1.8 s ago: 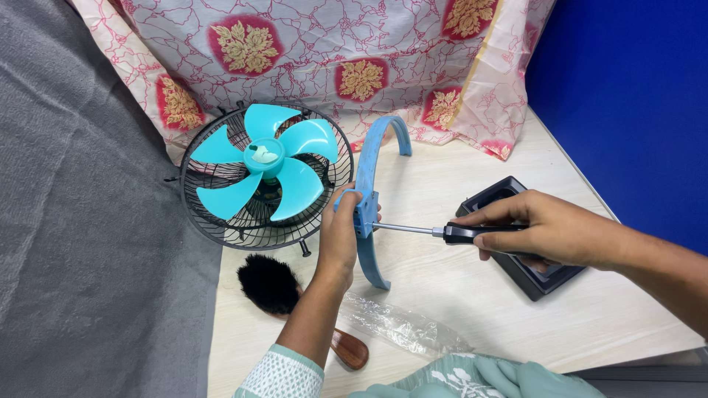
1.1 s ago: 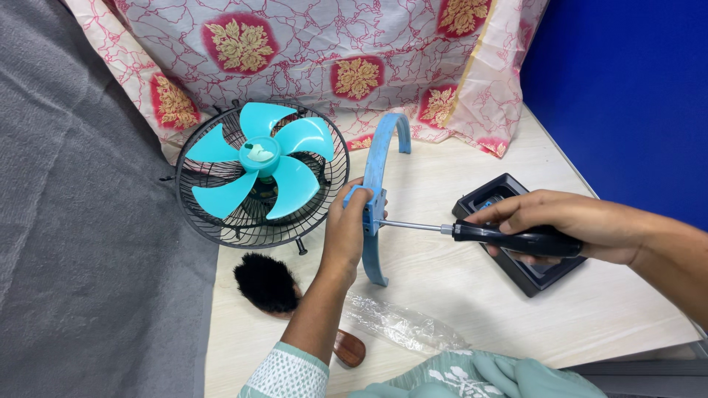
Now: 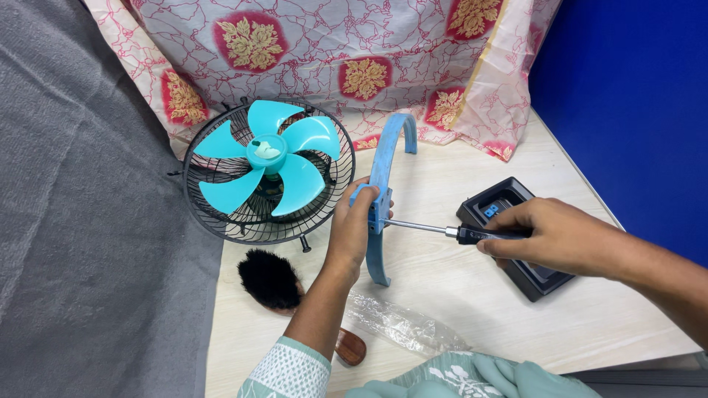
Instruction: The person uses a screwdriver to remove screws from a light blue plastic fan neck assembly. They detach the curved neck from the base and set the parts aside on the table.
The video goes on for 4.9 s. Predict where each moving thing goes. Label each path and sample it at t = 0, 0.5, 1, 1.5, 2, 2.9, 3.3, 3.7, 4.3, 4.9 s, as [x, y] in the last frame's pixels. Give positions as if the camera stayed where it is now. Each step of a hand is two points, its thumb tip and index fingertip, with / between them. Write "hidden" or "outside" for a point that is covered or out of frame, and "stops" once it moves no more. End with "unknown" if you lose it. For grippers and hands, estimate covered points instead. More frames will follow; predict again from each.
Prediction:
black-handled screwdriver: [471, 235] [470, 236] [465, 228] [465, 235] [466, 229] [467, 232] [467, 233] [465, 228] [468, 236] [479, 221]
left hand: [373, 190]/[378, 182] [400, 196]/[378, 183] [382, 199]/[372, 181] [383, 201]/[370, 178] [383, 200]/[374, 180] [387, 199]/[377, 183] [386, 200]/[376, 183] [385, 201]/[378, 188] [386, 204]/[374, 183] [392, 194]/[379, 185]
right hand: [490, 251]/[498, 255] [496, 226]/[502, 263] [482, 252]/[463, 222] [490, 217]/[488, 244] [487, 255]/[466, 220] [478, 263]/[467, 221] [502, 219]/[475, 224] [476, 250]/[453, 222] [476, 241]/[464, 237] [494, 239]/[489, 210]

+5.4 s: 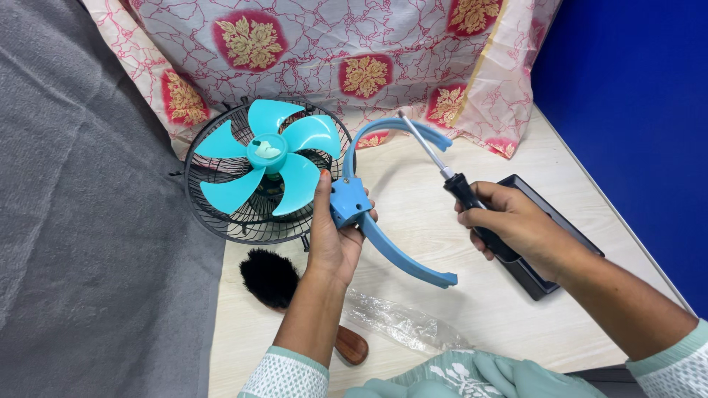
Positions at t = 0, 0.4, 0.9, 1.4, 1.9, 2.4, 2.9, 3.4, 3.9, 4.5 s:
light blue curved plastic fan neck: [350, 201] [335, 199] [342, 206] [349, 202] [349, 199] [355, 195] stops
black-handled screwdriver: [462, 192] [460, 205] [452, 236] [447, 237] [447, 231] [450, 225] [445, 227] [453, 231] stops
left hand: [321, 175]/[353, 184] [308, 180]/[345, 171] [326, 192]/[347, 173] [350, 205]/[350, 179] [356, 205]/[349, 173] [365, 199]/[357, 172] [365, 196]/[360, 176] [375, 200]/[362, 177] [375, 201]/[361, 177] [368, 201]/[357, 177]
right hand: [462, 217]/[460, 218] [460, 232]/[459, 228] [460, 255]/[458, 245] [456, 257]/[454, 234] [461, 222]/[448, 230] [462, 223]/[450, 225] [451, 247]/[453, 227] [466, 239]/[441, 225] [464, 222]/[453, 230] [451, 250]/[460, 247]

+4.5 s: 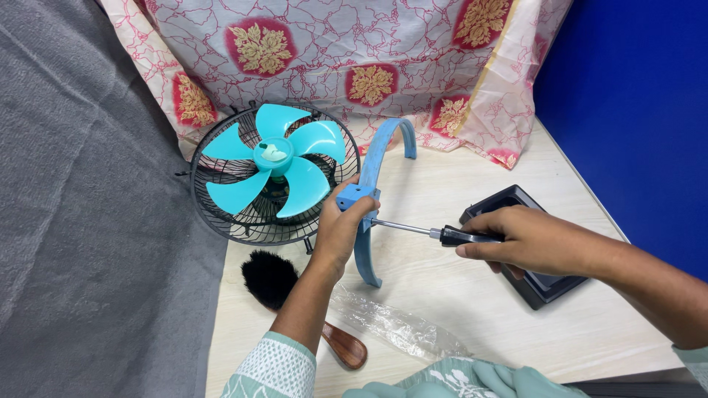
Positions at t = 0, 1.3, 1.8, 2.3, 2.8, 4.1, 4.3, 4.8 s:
right hand: [456, 254]/[464, 252] [478, 243]/[456, 234] [474, 248]/[456, 234] [467, 257]/[455, 224] [479, 250]/[459, 227] [476, 261]/[454, 229] [468, 250]/[460, 245] [468, 257]/[449, 234]

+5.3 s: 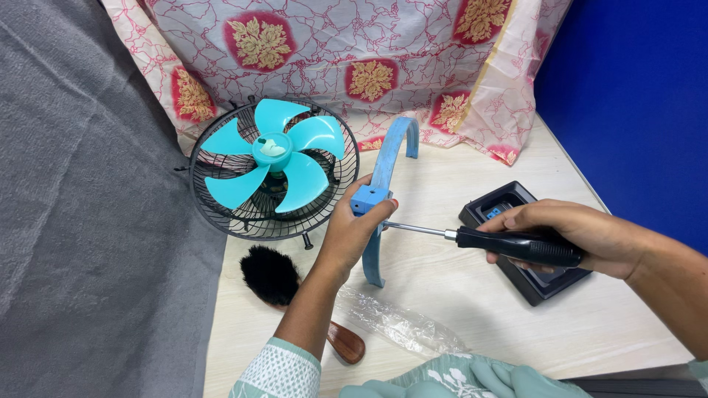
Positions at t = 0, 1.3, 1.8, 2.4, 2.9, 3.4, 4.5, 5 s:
light blue curved plastic fan neck: [377, 197] [379, 195] [374, 194] [372, 195] [371, 195] [370, 195] [332, 201] [348, 202]
black-handled screwdriver: [473, 239] [473, 248] [469, 243] [466, 234] [468, 238] [465, 236] [474, 219] [459, 224]
left hand: [397, 205]/[383, 182] [397, 204]/[383, 179] [391, 199]/[380, 176] [389, 199]/[381, 179] [389, 199]/[380, 177] [388, 197]/[377, 178] [309, 179]/[342, 172] [354, 200]/[351, 175]
right hand: [505, 217]/[487, 235] [493, 248]/[481, 267] [482, 238]/[474, 242] [479, 257]/[464, 225] [482, 238]/[474, 247] [481, 264]/[470, 233] [480, 239]/[476, 220] [465, 235]/[464, 225]

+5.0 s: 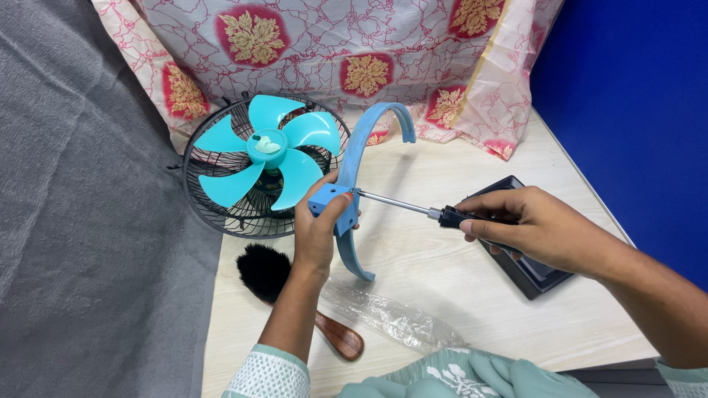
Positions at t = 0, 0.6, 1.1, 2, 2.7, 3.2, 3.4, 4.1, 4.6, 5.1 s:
light blue curved plastic fan neck: [342, 199] [347, 199] [346, 199] [348, 204] [355, 205] stops
black-handled screwdriver: [454, 219] [454, 219] [453, 215] [451, 200] [464, 206] [461, 206] [463, 212] [460, 211] [458, 220] [465, 220]
right hand: [459, 229]/[458, 219] [457, 229]/[456, 219] [467, 204]/[447, 223] [465, 223]/[455, 197] [477, 197]/[462, 218] [477, 229]/[458, 196] [475, 215]/[468, 214] [470, 232]/[451, 202] [487, 221]/[472, 218] [488, 208]/[468, 231]

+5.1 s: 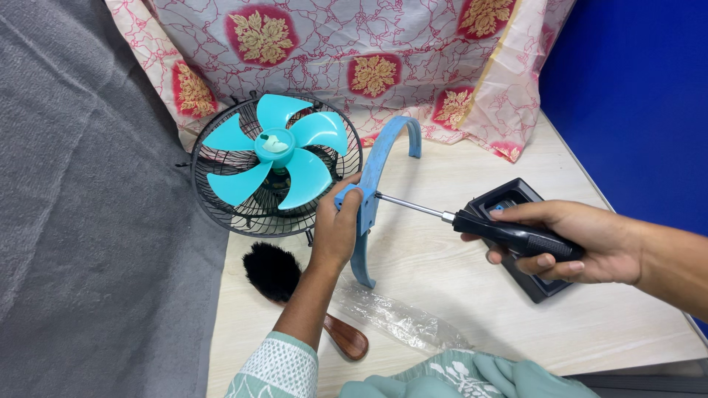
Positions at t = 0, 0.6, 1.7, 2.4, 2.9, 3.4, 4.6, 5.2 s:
black-handled screwdriver: [471, 224] [478, 213] [471, 209] [475, 214] [472, 219] [476, 220] [473, 217] [481, 220]
right hand: [495, 213]/[474, 235] [490, 235]/[491, 207] [486, 231]/[481, 208] [493, 207]/[481, 215] [481, 240]/[478, 225] [494, 215]/[480, 220] [488, 241]/[464, 206] [514, 217]/[503, 237]

